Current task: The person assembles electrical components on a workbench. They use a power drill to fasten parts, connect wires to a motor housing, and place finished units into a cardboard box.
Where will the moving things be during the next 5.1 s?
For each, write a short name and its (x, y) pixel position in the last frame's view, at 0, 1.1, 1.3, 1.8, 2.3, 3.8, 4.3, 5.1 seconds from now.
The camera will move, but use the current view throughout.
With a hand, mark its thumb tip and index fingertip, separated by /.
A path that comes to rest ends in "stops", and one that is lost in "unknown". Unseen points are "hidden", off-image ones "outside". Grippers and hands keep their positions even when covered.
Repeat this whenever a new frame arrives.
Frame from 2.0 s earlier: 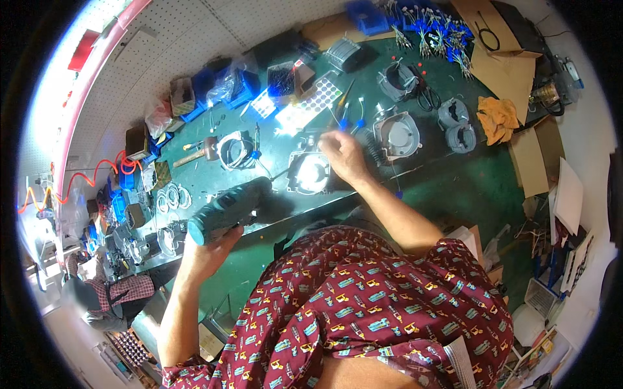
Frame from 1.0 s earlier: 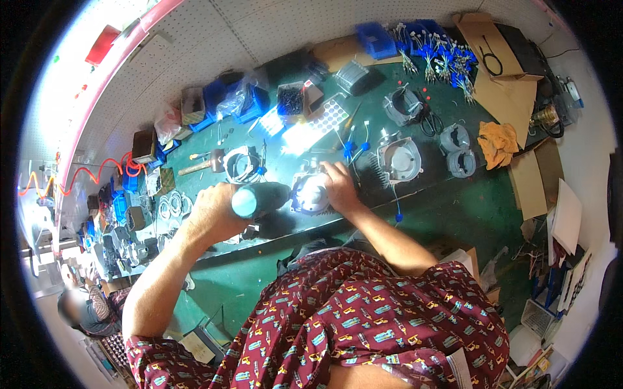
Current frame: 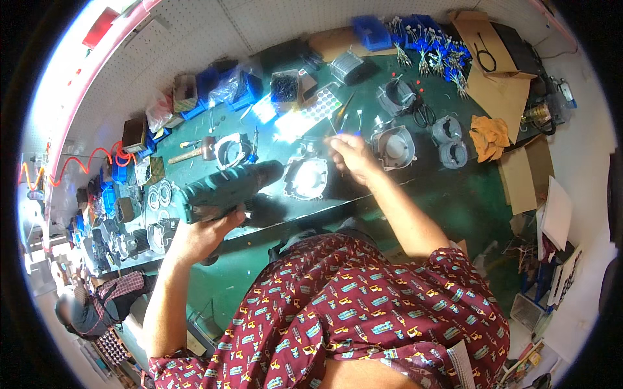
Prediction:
teal cordless drill: (227, 191) (260, 206) (262, 205) (267, 205) (271, 204) (217, 209) (172, 182) (223, 168)
grey capped cylinder insert: (309, 176) (309, 176) (309, 176) (309, 176) (309, 176) (309, 176) (305, 181) (350, 144)
left hand: (240, 217)/(239, 203) (269, 228)/(270, 208) (269, 226)/(271, 205) (269, 225)/(267, 208) (272, 225)/(269, 208) (241, 237)/(233, 223) (186, 200)/(179, 179) (223, 184)/(212, 172)
right hand: (333, 144)/(325, 145) (330, 144)/(328, 149) (314, 154)/(320, 152) (307, 161)/(312, 149) (307, 162)/(311, 149) (316, 147)/(305, 155) (309, 196)/(314, 183) (363, 156)/(378, 138)

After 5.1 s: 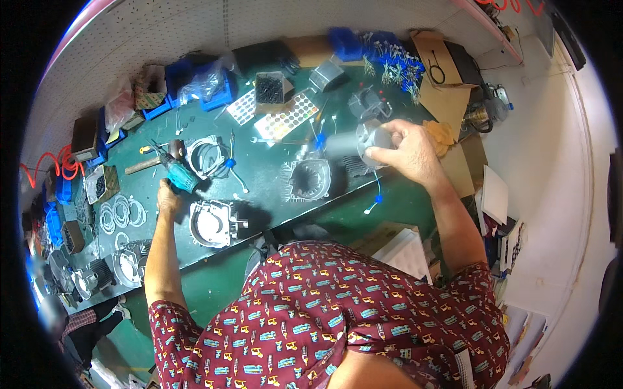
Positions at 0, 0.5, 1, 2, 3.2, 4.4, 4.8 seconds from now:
teal cordless drill: (181, 175) (193, 193) stops
finned metal motor housing: (308, 179) (308, 179) (313, 177) (287, 204) (236, 318) outside outside
grey capped cylinder insert: (368, 143) (358, 148) (360, 147) (321, 157) (289, 152) hidden hidden
left hand: (182, 193)/(168, 180) (284, 203)/(286, 188) (302, 200)/(300, 195) (276, 220)/(280, 218) (245, 318)/(248, 312) (216, 387)/(216, 380) outside
right hand: (375, 154)/(383, 139) (359, 160)/(367, 142) (360, 158)/(366, 140) (320, 165)/(326, 152) (291, 153)/(298, 131) (171, 322)/(173, 320) (141, 340)/(142, 338)

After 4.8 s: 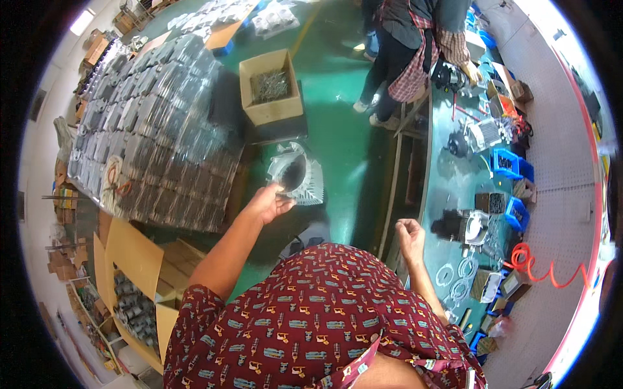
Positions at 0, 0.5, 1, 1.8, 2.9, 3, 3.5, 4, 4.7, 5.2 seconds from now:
finned metal motor housing: (295, 175) (299, 115) (303, 72) (281, 75) (233, 230) (230, 235) (214, 237) (200, 238) stops
left hand: (281, 185)/(287, 187) (288, 111)/(293, 116) (301, 62)/(304, 65) (276, 61)/(281, 65) (231, 233)/(236, 233) (223, 238)/(229, 239) (246, 232)/(251, 236) (288, 275)/(291, 274) (121, 202)/(120, 201) (103, 119)/(97, 120)
right hand: (399, 222)/(398, 224) (390, 164)/(390, 167) (334, 46)/(338, 54) (293, 33)/(301, 39) (330, 107)/(339, 104) (325, 108)/(334, 103) (252, 132)/(260, 124) (196, 180)/(201, 175) (135, 103)/(140, 101) (132, 112)/(135, 107)

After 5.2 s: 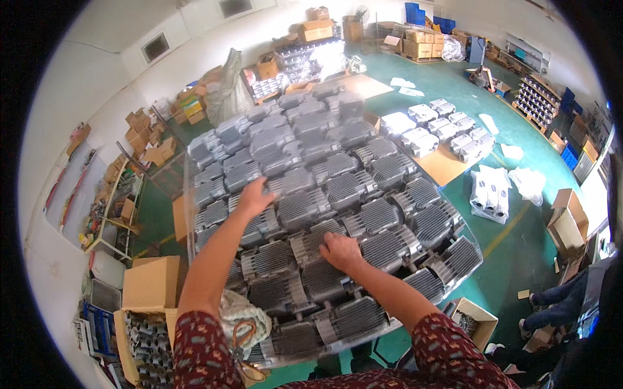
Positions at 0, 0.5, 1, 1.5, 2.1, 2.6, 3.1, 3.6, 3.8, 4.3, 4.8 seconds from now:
finned metal motor housing: (274, 148) (275, 145) (222, 177) outside outside hidden hidden hidden hidden hidden outside
left hand: (274, 195)/(263, 178) (297, 157)/(285, 148) (209, 159)/(211, 162) outside outside outside unknown
right hand: (322, 246)/(330, 241) (326, 253)/(333, 248) (328, 248)/(337, 244) (324, 223)/(333, 219) outside unknown

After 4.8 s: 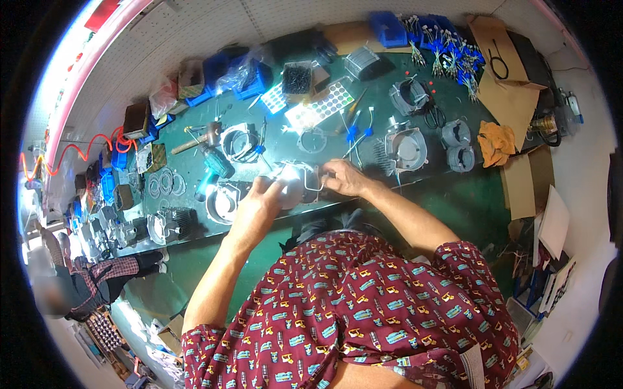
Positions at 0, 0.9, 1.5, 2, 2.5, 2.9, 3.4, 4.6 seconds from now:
grey capped cylinder insert: (291, 185) (260, 180) hidden hidden hidden hidden hidden (202, 52)
finned metal motor housing: (309, 182) (299, 186) (261, 79) stops
grey capped cylinder insert: hidden hidden hidden hidden (426, 373) (423, 366) (426, 378) (298, 163)
left hand: (277, 207)/(284, 182) (256, 199)/(255, 170) (216, 124)/(213, 124) (301, 93)/(295, 88) (361, 93)/(358, 83) (411, 207)/(411, 195) (391, 214)/(390, 207) (294, 181)/(307, 147)
right hand: (322, 181)/(326, 174) (325, 180)/(325, 168) (373, 240)/(377, 233) (404, 285)/(404, 284) (415, 366)/(414, 368) (415, 364)/(409, 367) (414, 375)/(409, 377) (322, 150)/(326, 145)

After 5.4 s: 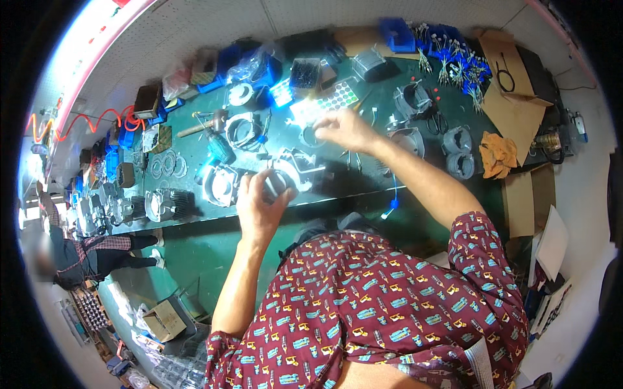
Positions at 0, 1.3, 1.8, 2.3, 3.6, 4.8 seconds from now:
teal cordless drill: (220, 149) (220, 149) (220, 149) (220, 149) (192, 144) (199, 192)
grey capped cylinder insert: (276, 184) (301, 172) (300, 173) (301, 178) (294, 175) (294, 175)
left hand: (288, 194)/(271, 172) (299, 180)/(296, 167) (300, 184)/(297, 165) (300, 186)/(299, 171) (190, 162)/(183, 143) (208, 210)/(217, 208)
right hand: (318, 135)/(315, 129) (307, 153)/(298, 148) (297, 151)/(304, 153) (299, 156)/(307, 159) (330, 184)/(326, 180) (312, 161)/(305, 163)

